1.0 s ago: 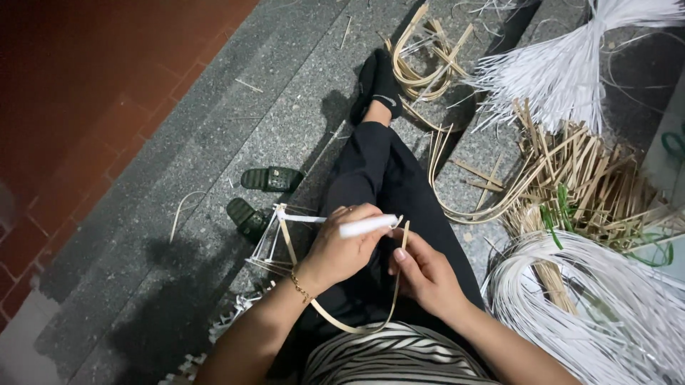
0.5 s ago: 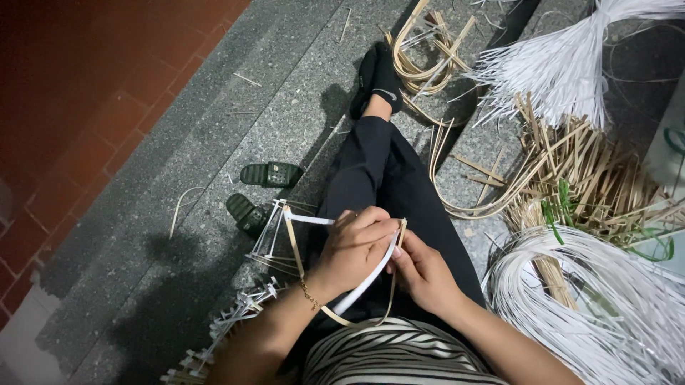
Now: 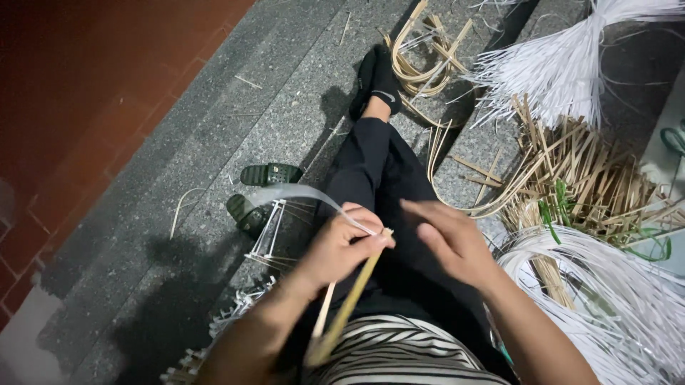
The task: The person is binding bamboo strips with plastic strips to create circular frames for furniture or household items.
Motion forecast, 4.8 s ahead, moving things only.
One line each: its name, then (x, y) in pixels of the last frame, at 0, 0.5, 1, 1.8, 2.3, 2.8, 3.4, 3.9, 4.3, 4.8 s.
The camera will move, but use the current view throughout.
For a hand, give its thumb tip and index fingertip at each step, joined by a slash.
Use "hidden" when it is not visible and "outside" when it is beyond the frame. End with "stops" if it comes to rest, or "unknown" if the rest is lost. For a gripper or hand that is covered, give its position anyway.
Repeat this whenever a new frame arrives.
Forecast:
curved bamboo strip: (315, 357) (292, 323) (272, 269) (274, 283) (271, 282) (273, 288) (275, 277) (269, 282) (275, 282) (275, 279)
white plastic binding strip: (342, 212) (380, 248) (395, 272) (393, 284) (396, 284) (410, 278) (408, 283) (400, 295) (407, 283) (398, 281)
left hand: (384, 239)/(387, 242) (380, 232)/(381, 239) (397, 264)/(395, 262) (390, 273)/(391, 261) (392, 273)/(395, 265) (406, 284)/(419, 274) (408, 268)/(405, 262) (413, 271)/(405, 267) (410, 279)/(416, 269) (401, 261)/(403, 252)
right hand: (409, 232)/(396, 222) (381, 269)/(382, 287) (405, 252)/(405, 237) (396, 301)/(403, 297) (408, 324)/(392, 305) (418, 243)/(411, 260) (426, 321)/(422, 308) (411, 265)/(408, 289) (402, 238)/(406, 253) (420, 319)/(416, 304)

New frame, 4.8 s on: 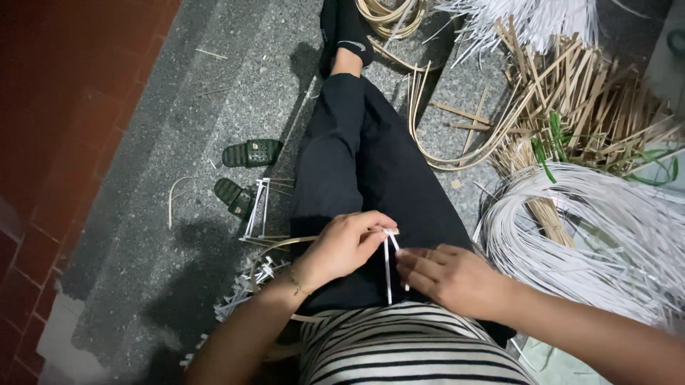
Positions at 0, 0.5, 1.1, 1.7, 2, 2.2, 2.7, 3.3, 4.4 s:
curved bamboo strip: (259, 267) (252, 282) (251, 279) (253, 277) (257, 279) (262, 282) (279, 318) (276, 320) (361, 254)
white plastic binding strip: (387, 255) (393, 256) (386, 265) (389, 271) (389, 266) (391, 267) (388, 264) (382, 247) (293, 161)
left hand: (388, 234)/(391, 224) (394, 263)/(390, 259) (383, 244)/(386, 241) (396, 245)/(387, 243) (384, 243)/(389, 238) (382, 240)/(393, 229) (380, 219)/(389, 213) (376, 221)/(384, 216) (285, 220)/(276, 200)
right hand: (413, 290)/(408, 275) (410, 220)/(390, 223) (412, 257)/(413, 248) (405, 242)/(397, 234) (402, 232)/(397, 223) (409, 244)/(394, 233) (379, 236)/(390, 226) (379, 268)/(389, 266) (433, 181)/(427, 174)

